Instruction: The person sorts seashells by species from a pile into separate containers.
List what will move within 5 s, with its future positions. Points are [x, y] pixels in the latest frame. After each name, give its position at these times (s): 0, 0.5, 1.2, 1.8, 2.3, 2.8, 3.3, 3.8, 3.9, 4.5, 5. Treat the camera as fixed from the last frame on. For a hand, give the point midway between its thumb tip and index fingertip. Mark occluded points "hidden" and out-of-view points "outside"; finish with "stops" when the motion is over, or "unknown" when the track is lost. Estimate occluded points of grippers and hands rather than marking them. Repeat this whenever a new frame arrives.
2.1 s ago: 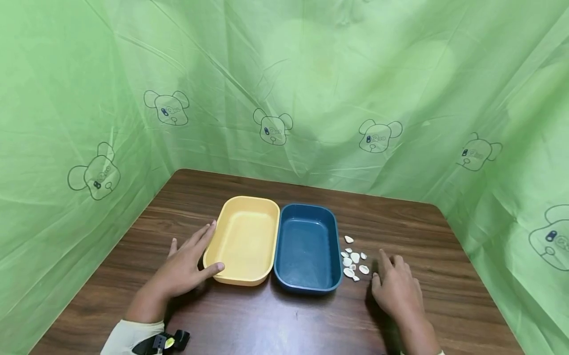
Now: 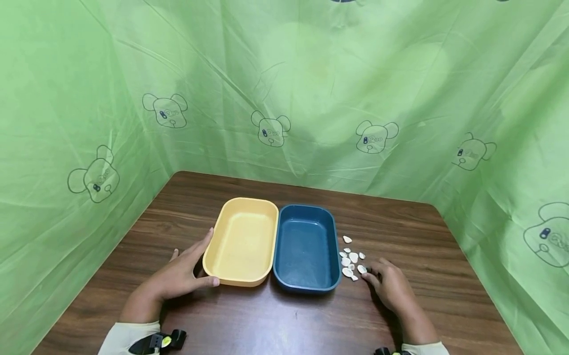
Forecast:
small oval white seashell: [362, 269] [361, 266] [359, 258] [361, 244] [351, 235] [341, 233] [331, 234] [323, 256] stops
right hand: [364, 275] [363, 271] [360, 263] [361, 250] [351, 241] [341, 238] [332, 236] [338, 234] [339, 235] [353, 244] [356, 249]

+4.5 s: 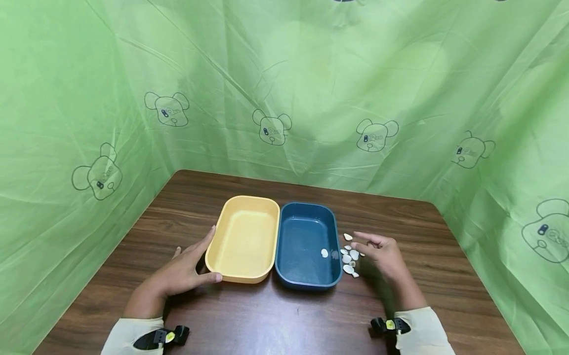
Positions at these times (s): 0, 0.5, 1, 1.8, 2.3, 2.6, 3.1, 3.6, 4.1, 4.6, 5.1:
broad white seashell: [354, 254] [354, 254] [354, 254] [354, 254] [354, 254] [354, 254] [354, 254] [355, 253] [357, 251] [358, 246] [361, 243]
right hand: [353, 241] [356, 246] [361, 249] [358, 252] [356, 254] [355, 255] [354, 257] [355, 256] [356, 252] [360, 248] [362, 245]

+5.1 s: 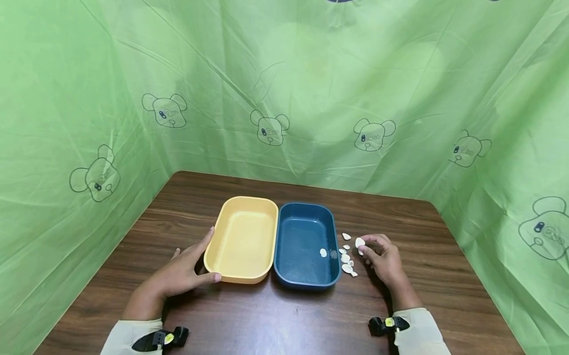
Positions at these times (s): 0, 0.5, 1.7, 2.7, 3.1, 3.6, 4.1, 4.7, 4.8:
broad white seashell: [359, 243] [362, 236] [338, 233] [323, 242] stops
right hand: [361, 244] [363, 238] [337, 234] [331, 231] [337, 230] [346, 226] [349, 229] [348, 236] [348, 236]

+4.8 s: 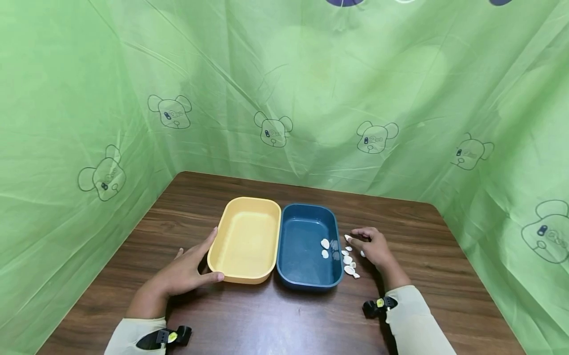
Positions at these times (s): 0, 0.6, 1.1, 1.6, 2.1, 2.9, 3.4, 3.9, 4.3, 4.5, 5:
pointed white seashell: [348, 238] [348, 238] [348, 238] [349, 237] [350, 234] [350, 228] [343, 228] [329, 233] [325, 239] [323, 240] [327, 265]
right hand: [350, 238] [349, 239] [349, 240] [350, 240] [351, 236] [351, 231] [343, 230] [328, 236] [325, 243] stops

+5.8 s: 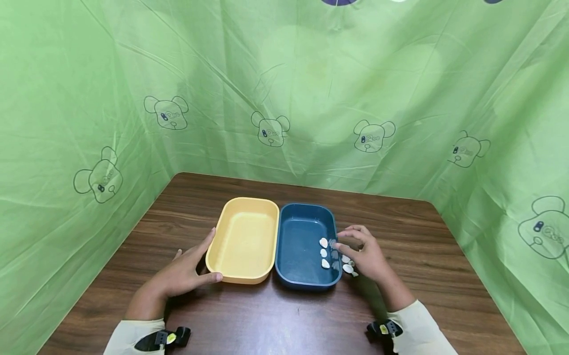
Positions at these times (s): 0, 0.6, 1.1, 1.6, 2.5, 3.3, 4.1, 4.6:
rounded white seashell: [346, 259] [346, 259] [346, 259] [346, 259] [345, 258] [346, 257] [348, 253] [351, 248]
right hand: [337, 242] [348, 244] [352, 251] [350, 254] [346, 260] [347, 260] [349, 256] [352, 251]

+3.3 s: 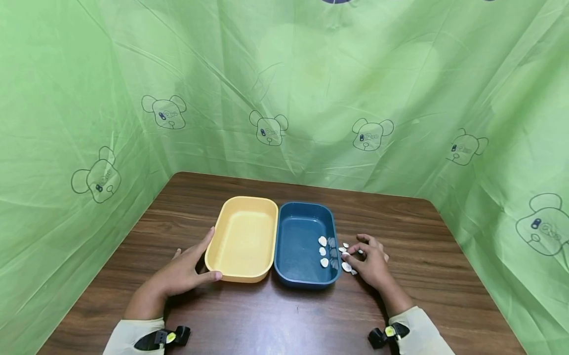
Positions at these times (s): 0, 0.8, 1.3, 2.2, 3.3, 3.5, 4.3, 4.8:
rounded white seashell: [345, 255] [347, 252] [350, 247] [336, 240] [316, 247] stops
right hand: [346, 258] [348, 255] [351, 250] [336, 244] [328, 245] [332, 244] [345, 248] [351, 256]

